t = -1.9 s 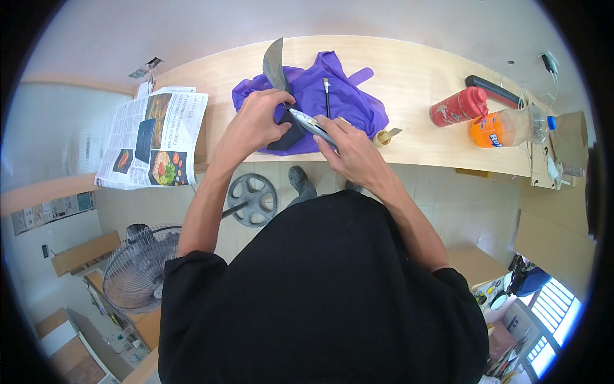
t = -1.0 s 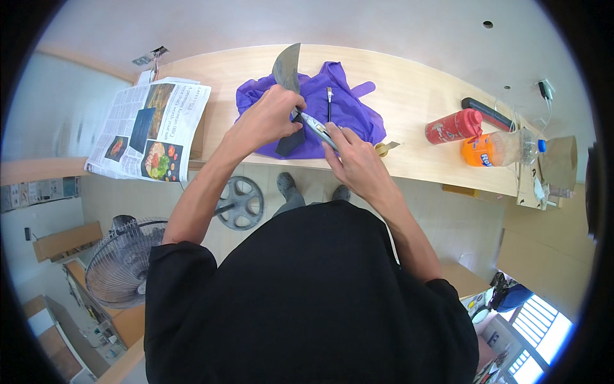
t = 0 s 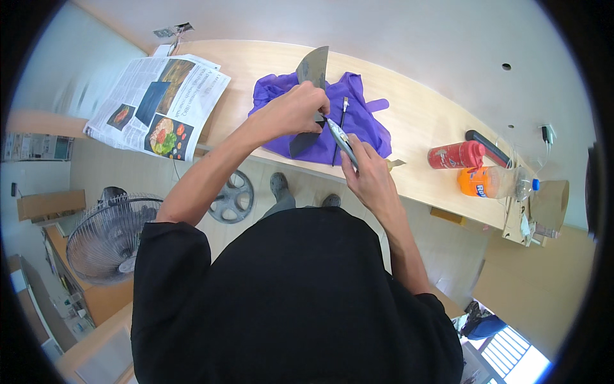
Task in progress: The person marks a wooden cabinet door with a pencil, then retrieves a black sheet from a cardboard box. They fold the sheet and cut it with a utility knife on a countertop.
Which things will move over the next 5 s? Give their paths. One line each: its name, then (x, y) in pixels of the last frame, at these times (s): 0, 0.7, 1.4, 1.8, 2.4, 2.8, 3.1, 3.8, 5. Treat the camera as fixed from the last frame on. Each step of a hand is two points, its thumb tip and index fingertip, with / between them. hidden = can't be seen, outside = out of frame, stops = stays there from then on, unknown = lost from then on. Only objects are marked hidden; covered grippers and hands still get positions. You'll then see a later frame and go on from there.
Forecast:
black sandpaper sheet: (316, 113) (315, 114) (316, 111) (300, 109) stops
silver utility knife: (342, 140) (343, 139) (345, 136) (350, 158) (326, 126) (324, 128) (324, 136) (319, 123) (323, 124)
left hand: (318, 129)/(324, 112) (320, 127)/(327, 111) (322, 125)/(327, 111) (310, 111)/(315, 94) (296, 121)/(309, 102) (301, 122)/(317, 102) (296, 118)/(311, 97) (294, 119)/(311, 98) (298, 118)/(316, 95)
right hand: (344, 156)/(349, 137) (345, 154)/(351, 133) (349, 151)/(354, 131) (352, 168)/(355, 152) (329, 140)/(332, 121) (328, 144)/(332, 125) (330, 152)/(334, 134) (323, 140)/(327, 120) (328, 138)/(331, 122)

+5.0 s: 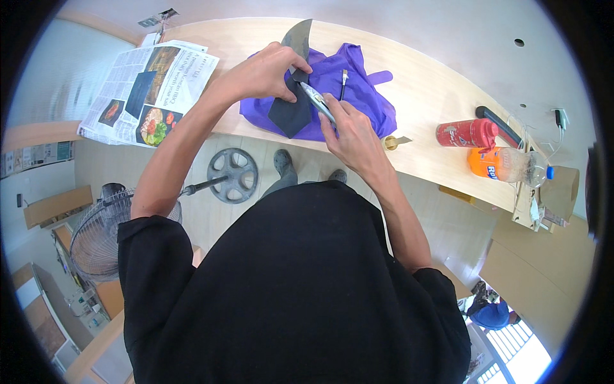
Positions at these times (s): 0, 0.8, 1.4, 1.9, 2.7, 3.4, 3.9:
left hand: (291, 96)/(309, 69) (294, 92)/(311, 68) (300, 93)/(320, 72) (292, 87)/(312, 66) (287, 83)/(310, 66) (290, 91)/(312, 71) (291, 86)/(313, 67)

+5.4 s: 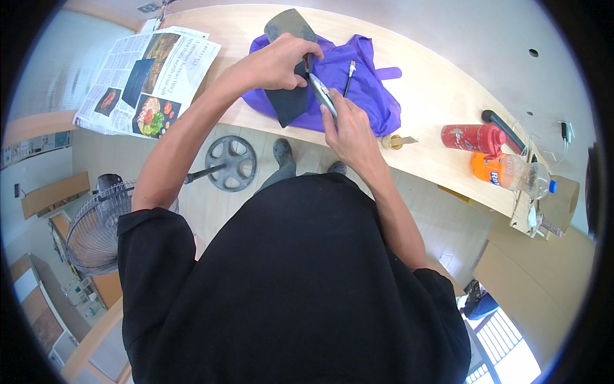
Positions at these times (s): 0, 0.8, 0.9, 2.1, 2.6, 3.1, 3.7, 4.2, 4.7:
black sandpaper sheet: (296, 77) (293, 79) (294, 77) (294, 79) (291, 79) (286, 86) (306, 82) (324, 87) (297, 84)
silver utility knife: (322, 94) (316, 89) (318, 92) (321, 98) (313, 95) (309, 100) (383, 74) (364, 31) (365, 92)
left hand: (299, 79)/(319, 59) (294, 80)/(309, 65) (296, 81)/(311, 67) (292, 75)/(308, 59) (291, 80)/(307, 63) (282, 83)/(294, 66) (270, 129)/(258, 102) (309, 82)/(320, 40) (303, 64)/(317, 41)
right hand: (326, 108)/(331, 91) (320, 104)/(327, 87) (322, 108)/(329, 92) (324, 111)/(330, 94) (316, 108)/(323, 94) (315, 114)/(318, 96) (354, 81)/(363, 74) (349, 62)/(354, 30) (360, 106)/(366, 76)

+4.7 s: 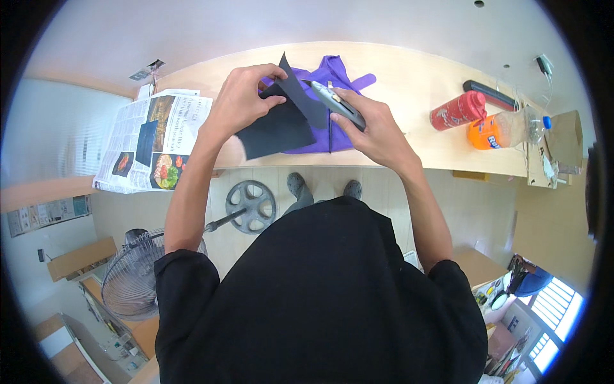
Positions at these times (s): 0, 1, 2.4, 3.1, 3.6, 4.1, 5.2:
black sandpaper sheet: (281, 115) (289, 134) (278, 135) (281, 137) (279, 106) (309, 127) (329, 138)
silver utility knife: (337, 104) (325, 122) (314, 116) (319, 122) (350, 111) (354, 119) (354, 169)
left hand: (281, 96)/(286, 74) (299, 114)/(300, 95) (292, 112)/(298, 91) (296, 111)/(299, 92) (245, 94)/(240, 73) (294, 159)/(286, 149) (280, 143)/(289, 136)
right hand: (336, 117)/(334, 90) (330, 130)/(321, 109) (317, 126)/(310, 103) (322, 134)/(319, 111) (343, 120)/(343, 119) (347, 126)/(355, 117) (348, 179)/(354, 162)

